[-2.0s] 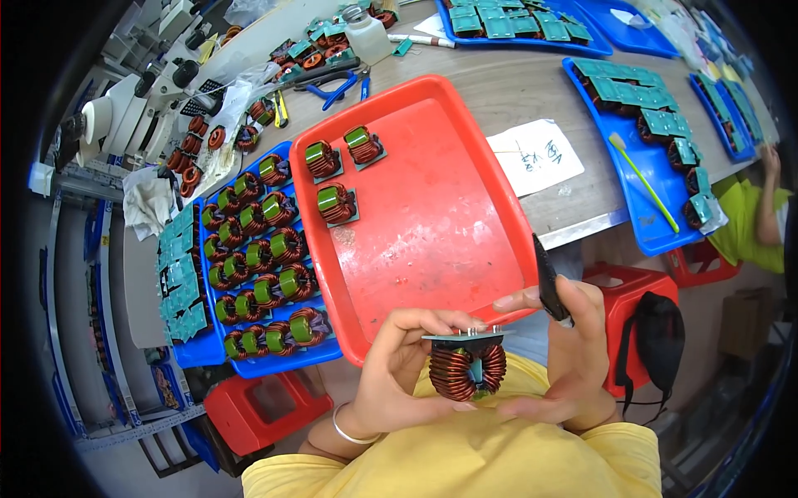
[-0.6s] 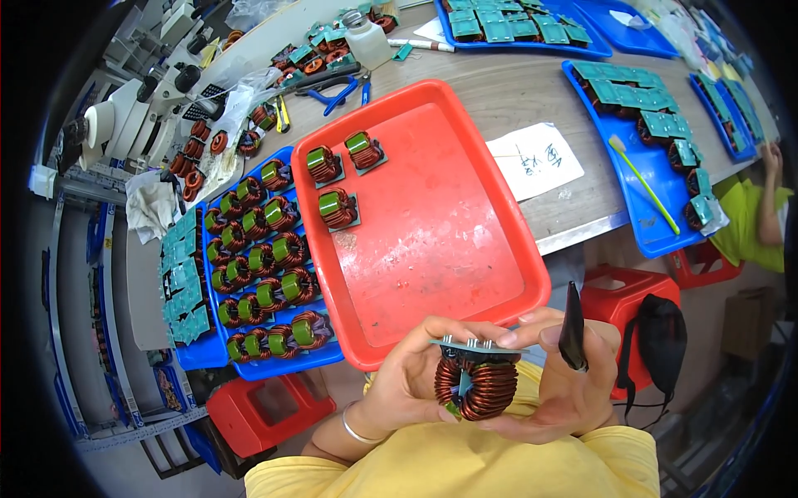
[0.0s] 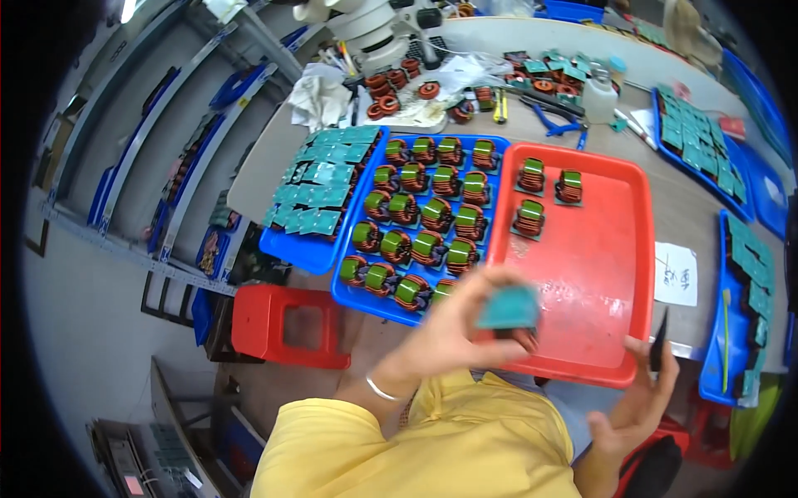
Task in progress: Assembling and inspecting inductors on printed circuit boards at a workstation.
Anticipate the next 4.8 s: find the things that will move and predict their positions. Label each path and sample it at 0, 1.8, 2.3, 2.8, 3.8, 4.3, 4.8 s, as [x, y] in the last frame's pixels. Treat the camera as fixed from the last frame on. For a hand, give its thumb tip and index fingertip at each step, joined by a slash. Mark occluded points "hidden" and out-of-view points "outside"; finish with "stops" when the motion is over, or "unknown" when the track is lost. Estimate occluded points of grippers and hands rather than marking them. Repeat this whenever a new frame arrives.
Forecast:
copper coil inductor on green board: [509, 316] hidden hidden hidden [295, 236] stops
copper coil inductor on green board: [746, 385] [749, 380] [749, 380] [745, 367] [600, 364] [593, 380] [594, 387]
black tweezers: [658, 341] [763, 365] hidden hidden [654, 338] [646, 347] [654, 356]
right hand: [583, 420]/[666, 342] [739, 381]/[764, 368] [739, 390]/[757, 371] [744, 364]/[765, 350] [576, 391]/[653, 333] [570, 414]/[648, 343] [571, 427]/[656, 348]

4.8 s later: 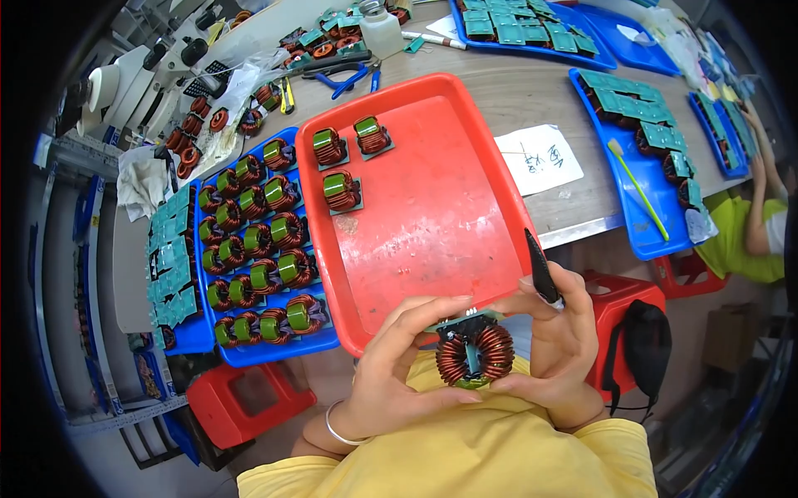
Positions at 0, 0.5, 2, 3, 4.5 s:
black tweezers: [542, 271] [542, 284] [518, 281] [559, 288] [539, 308]
left hand: [478, 401]/[461, 298] [483, 406]/[462, 313] [474, 396]/[457, 308] [474, 396]/[465, 312] [467, 348]/[485, 304]
right hand: [485, 391]/[539, 261] [476, 390]/[544, 278] [478, 382]/[520, 278] [493, 378]/[566, 280] [477, 369]/[534, 314]

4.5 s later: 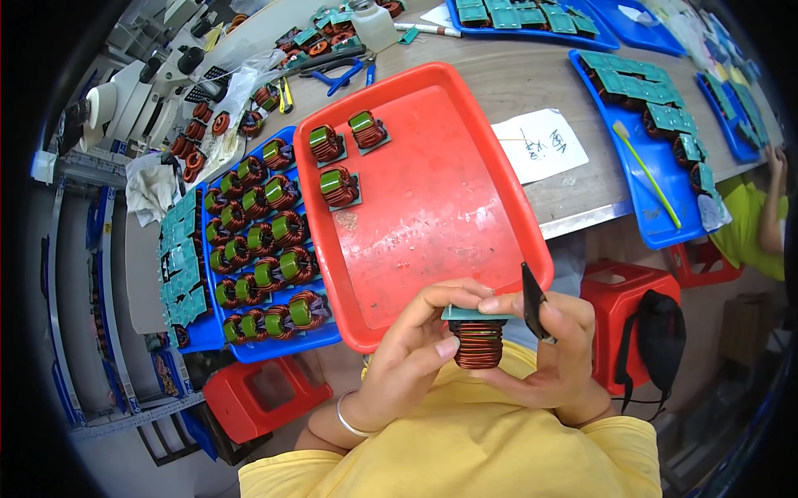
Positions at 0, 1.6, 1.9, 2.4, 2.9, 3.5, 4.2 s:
copper coil inductor on green board: [478, 337] [476, 335] [479, 343] [473, 360] [469, 362] [470, 360] [419, 345]
black tweezers: [534, 304] [547, 283] [559, 297] [542, 298] [536, 293] [544, 279] [560, 253]
left hand: [457, 345]/[478, 299] [441, 357]/[460, 293] [458, 378]/[460, 293] [474, 411]/[467, 308] [478, 404]/[468, 313] [466, 416]/[454, 311] [371, 360]/[442, 289]
right hand: [471, 366]/[523, 311] [483, 367]/[545, 277] [483, 377]/[558, 289] [470, 404]/[545, 294] [474, 397]/[532, 290] [494, 411]/[546, 275] [524, 376]/[567, 241]

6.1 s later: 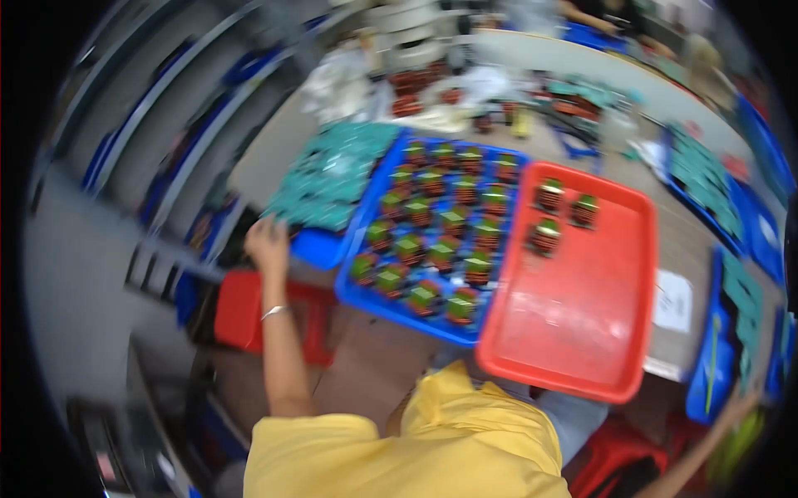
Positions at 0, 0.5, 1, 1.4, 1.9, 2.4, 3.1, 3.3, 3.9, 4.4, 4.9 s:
copper coil inductor on green board: [268, 225] [255, 238] [266, 225] stops
copper coil inductor on green board: hidden hidden [735, 365] [614, 359] [614, 373] [633, 376] [640, 382] [638, 386] [649, 385] stops
black tweezers: hidden hidden hidden [644, 297] [639, 338] [638, 376] [648, 384] [648, 386] [649, 391] [646, 391] [645, 380]
left hand: [280, 227]/[270, 218] [271, 236]/[270, 226] [318, 227]/[314, 207] [558, 397]/[589, 329] [559, 420]/[580, 357] [566, 438]/[585, 355] [559, 444]/[596, 366] [556, 453]/[593, 368] [561, 457]/[595, 376] [562, 445]/[597, 378] [561, 454]/[596, 375]

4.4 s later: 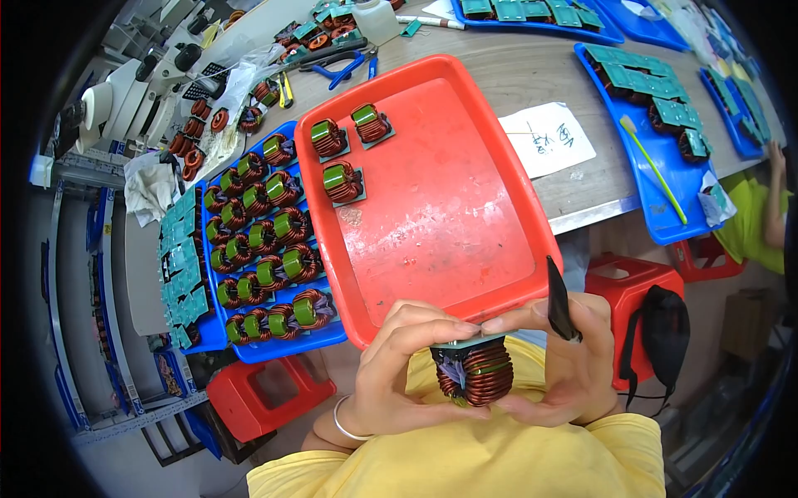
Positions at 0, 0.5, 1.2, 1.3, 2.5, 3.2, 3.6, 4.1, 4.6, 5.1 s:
copper coil inductor on green board: [473, 370] [469, 371] [474, 372] [478, 369] [550, 307] [527, 306] [516, 307] [526, 302] [535, 300] [505, 306]
black tweezers: [560, 303] [550, 287] [550, 295] [555, 290] [601, 256] [584, 241] [575, 247] [591, 256] [596, 244] [582, 226]
left hand: [486, 408]/[466, 325] [486, 422]/[461, 322] [490, 422]/[469, 322] [491, 418]/[471, 314] [544, 373]/[534, 259] [535, 372]/[519, 256] [528, 361]/[515, 257] [525, 361]/[516, 259] [523, 370]/[512, 253] [513, 353]/[508, 254]
right hand: [485, 403]/[567, 298] [483, 406]/[559, 281] [489, 409]/[554, 290] [492, 406]/[561, 282] [551, 341]/[613, 247] [536, 341]/[595, 232] [528, 339]/[593, 227] [523, 338]/[618, 231] [524, 342]/[625, 218] [530, 333]/[588, 215]

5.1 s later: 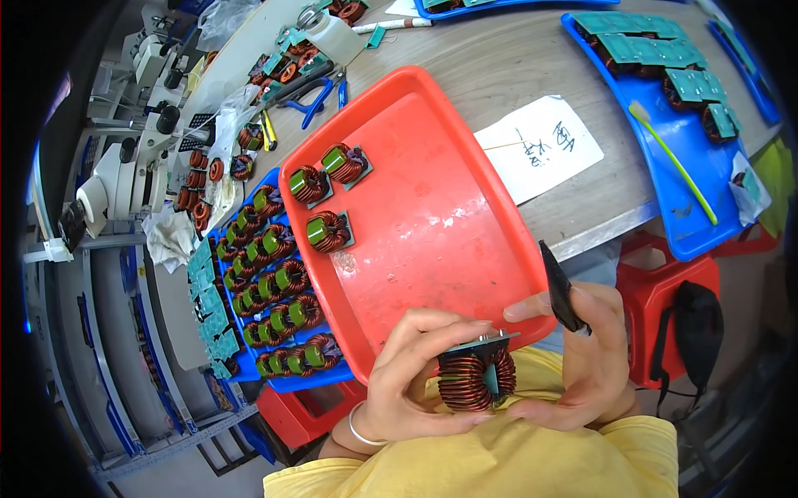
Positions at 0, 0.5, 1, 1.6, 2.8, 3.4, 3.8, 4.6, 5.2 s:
copper coil inductor on green board: [476, 372] [475, 371] [477, 369] [477, 372] [476, 361] [469, 353] [469, 362] [461, 386] [459, 383]
black tweezers: [561, 291] [549, 283] [539, 249] [525, 264] [579, 271] [541, 279] [556, 295] [529, 297] [501, 399]
left hand: [489, 411]/[477, 322] [490, 413]/[472, 324] [491, 412]/[474, 322] [485, 415]/[472, 324] [471, 407]/[447, 318] [461, 394]/[443, 316] [455, 387]/[445, 315] [483, 435]/[462, 336] [488, 425]/[457, 343]
right hand: [498, 402]/[562, 290] [503, 381]/[543, 285] [526, 321]/[545, 242] [501, 342]/[531, 265] [549, 354]/[584, 268] [480, 384]/[530, 281] [474, 397]/[541, 306] [470, 424]/[526, 289] [496, 422]/[502, 408]

